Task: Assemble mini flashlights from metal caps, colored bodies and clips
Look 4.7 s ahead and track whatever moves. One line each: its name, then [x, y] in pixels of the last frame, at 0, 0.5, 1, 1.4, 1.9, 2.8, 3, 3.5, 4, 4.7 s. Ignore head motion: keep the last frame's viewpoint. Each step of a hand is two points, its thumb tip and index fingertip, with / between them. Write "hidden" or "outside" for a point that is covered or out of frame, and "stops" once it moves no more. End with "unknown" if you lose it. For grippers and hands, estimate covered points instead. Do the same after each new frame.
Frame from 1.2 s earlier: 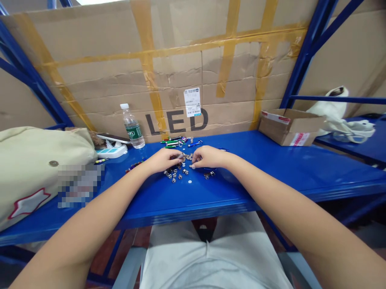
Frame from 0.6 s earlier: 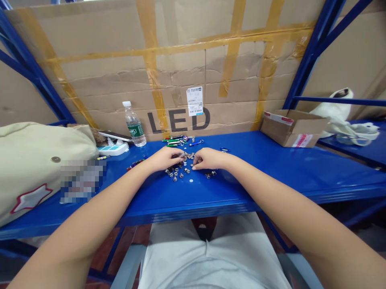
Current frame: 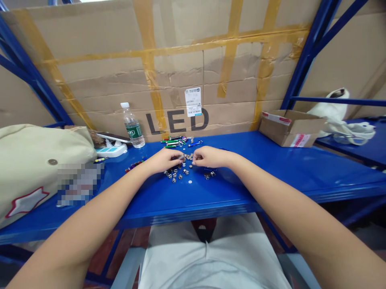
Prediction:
silver button battery: [193, 162] [188, 154] [187, 153] hidden hidden hidden hidden hidden hidden hidden
silver button battery: hidden [190, 166] [190, 166] [190, 166] [190, 165] [185, 155] hidden hidden hidden hidden
right hand: [195, 164]/[195, 165] [188, 154]/[189, 155] [189, 153]/[190, 153] [192, 153]/[187, 154] [193, 165]/[192, 164] [189, 155]/[186, 152] [187, 159]/[186, 156] [184, 176]/[180, 176] [182, 177]/[180, 176] [194, 156]/[194, 156]

